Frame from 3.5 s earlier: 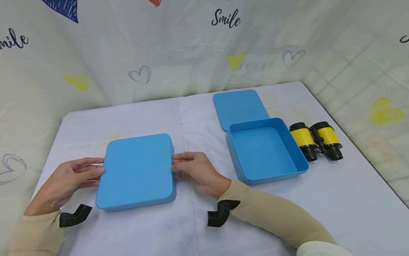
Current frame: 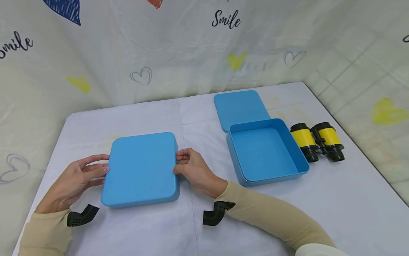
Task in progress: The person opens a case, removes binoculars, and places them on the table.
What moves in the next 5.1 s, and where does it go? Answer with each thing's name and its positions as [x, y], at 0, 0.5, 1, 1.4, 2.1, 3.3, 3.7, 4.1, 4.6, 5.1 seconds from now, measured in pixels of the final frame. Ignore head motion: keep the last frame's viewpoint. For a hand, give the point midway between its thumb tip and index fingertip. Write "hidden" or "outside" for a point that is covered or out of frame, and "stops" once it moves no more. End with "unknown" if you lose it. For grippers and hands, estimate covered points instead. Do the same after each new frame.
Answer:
blue square case lid: [141, 167] [140, 167] [140, 166] [140, 166] [140, 167] [140, 167] [140, 167] [139, 172] [140, 175] [139, 175]

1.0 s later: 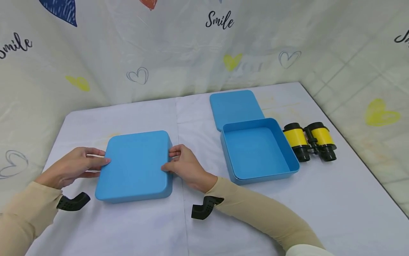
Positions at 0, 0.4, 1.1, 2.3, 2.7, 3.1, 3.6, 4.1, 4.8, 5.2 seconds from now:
blue square case lid: [134, 164] [134, 163] [134, 164] [134, 164] [134, 165] [133, 169] [133, 172] stops
blue square case base: [136, 171] [136, 171] [136, 171] [136, 171] [136, 172] [135, 174] [135, 177] stops
left hand: [113, 159] [113, 159] [113, 160] [112, 159] [112, 159] [111, 163] [109, 167] stops

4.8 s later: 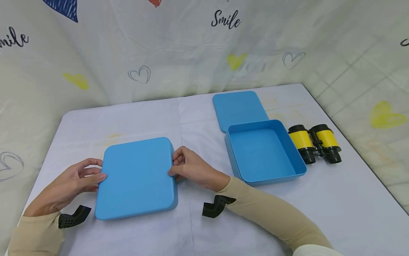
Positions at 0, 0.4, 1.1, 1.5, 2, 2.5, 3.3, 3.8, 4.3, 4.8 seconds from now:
blue square case lid: [136, 177] [136, 177] [135, 177] [135, 177] [134, 177] [135, 175] [135, 168] [138, 153] [140, 141] [140, 134]
left hand: [108, 171] [108, 171] [106, 172] [105, 172] [103, 173] [103, 171] [102, 160] [107, 147] [109, 136] [111, 128]
right hand: [175, 167] [175, 167] [175, 168] [174, 167] [175, 168] [176, 166] [178, 157] [182, 145] [182, 134] [182, 126]

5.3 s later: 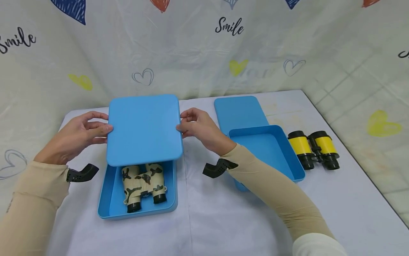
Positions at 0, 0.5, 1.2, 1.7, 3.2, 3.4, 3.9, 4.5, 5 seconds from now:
blue square case lid: [144, 129] [145, 124] [144, 115] [147, 111] [151, 119] [152, 121] [153, 125] stops
left hand: [116, 124] [117, 117] [120, 108] [124, 105] [130, 116] [132, 119] [133, 124] stops
right hand: [183, 122] [183, 117] [181, 110] [182, 107] [182, 115] [183, 117] [184, 120] [184, 124] [187, 125]

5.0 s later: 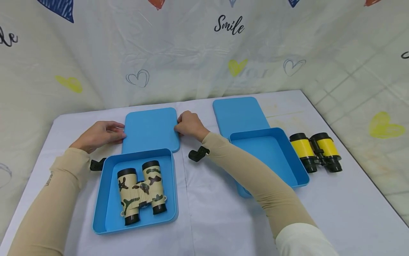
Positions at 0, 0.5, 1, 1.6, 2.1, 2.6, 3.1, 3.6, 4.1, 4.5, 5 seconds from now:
left hand: [130, 131] [124, 131] [121, 143] [110, 152] [112, 160] [108, 165] [105, 170] stops
right hand: [185, 128] [179, 123] [174, 125] [163, 136] [154, 156] [149, 174] [141, 187] [142, 201] [144, 201] [146, 199] [148, 199]

